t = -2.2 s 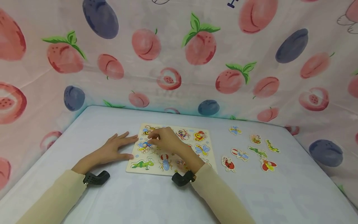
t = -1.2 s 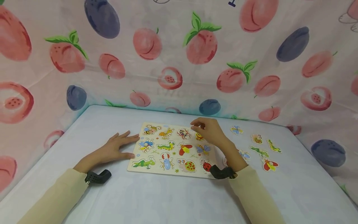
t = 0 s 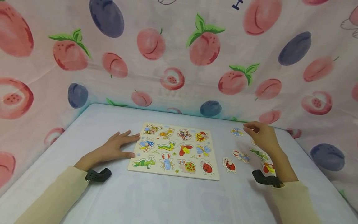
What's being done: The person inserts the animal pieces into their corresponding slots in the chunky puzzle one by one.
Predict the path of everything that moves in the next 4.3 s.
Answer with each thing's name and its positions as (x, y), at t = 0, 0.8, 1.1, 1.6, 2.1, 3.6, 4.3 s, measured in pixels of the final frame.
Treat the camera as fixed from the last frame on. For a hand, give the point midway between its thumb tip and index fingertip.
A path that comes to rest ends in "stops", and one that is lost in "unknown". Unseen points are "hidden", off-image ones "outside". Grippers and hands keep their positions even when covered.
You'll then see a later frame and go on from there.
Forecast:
right hand: (245, 127) (262, 130) (269, 132) (276, 136) (278, 142) (273, 146) (273, 145)

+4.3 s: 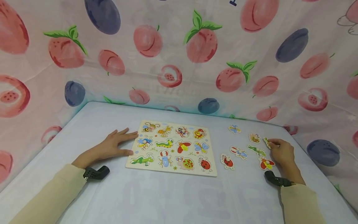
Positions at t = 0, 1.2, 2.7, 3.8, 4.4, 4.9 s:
green caterpillar puzzle piece: (268, 143) (254, 126) (219, 122) (196, 125) (184, 129) (174, 131)
right hand: (270, 142) (257, 126) (222, 123) (199, 125) (187, 129) (178, 131)

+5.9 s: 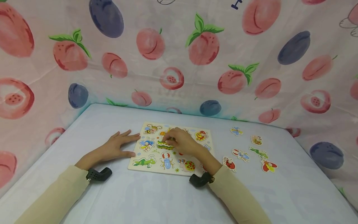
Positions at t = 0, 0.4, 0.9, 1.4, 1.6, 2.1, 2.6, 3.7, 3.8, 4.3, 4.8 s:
right hand: (165, 142) (165, 144) (165, 145) (166, 146) (166, 146) (166, 146) (166, 145) (171, 142) (175, 140) (194, 135) (218, 139)

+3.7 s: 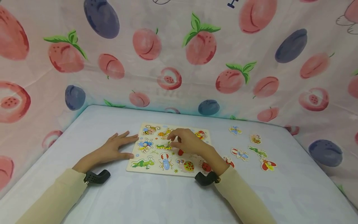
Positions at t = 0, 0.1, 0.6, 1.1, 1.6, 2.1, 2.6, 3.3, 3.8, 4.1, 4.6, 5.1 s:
red-winged yellow firefly puzzle piece: (268, 166) (268, 166) (268, 166) (268, 166) (268, 166) (268, 166) (268, 166) (267, 166) (266, 165) (267, 165) (265, 162) (262, 160)
right hand: (170, 142) (173, 141) (192, 135) (217, 139) (245, 149) (265, 155) (267, 160) (267, 163) (266, 162) (267, 162) (266, 160) (263, 157)

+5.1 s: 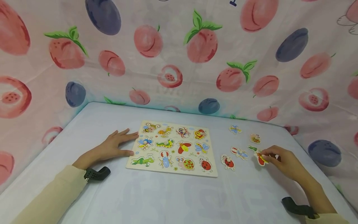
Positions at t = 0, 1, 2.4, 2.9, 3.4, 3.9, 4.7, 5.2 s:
red-winged yellow firefly puzzle piece: (262, 159) (245, 148) (208, 139) (198, 140) (188, 141) (183, 146) stops
right hand: (262, 156) (245, 146) (207, 137) (197, 137) (188, 138) (183, 142) stops

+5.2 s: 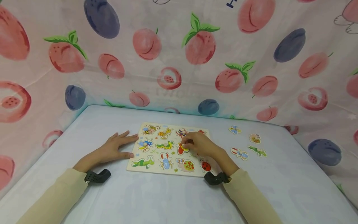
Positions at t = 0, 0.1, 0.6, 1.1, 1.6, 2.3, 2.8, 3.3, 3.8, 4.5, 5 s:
right hand: (183, 146) (184, 146) (184, 146) (184, 147) (184, 147) (184, 147) (184, 147) (184, 146) (184, 146) (197, 141) (222, 137)

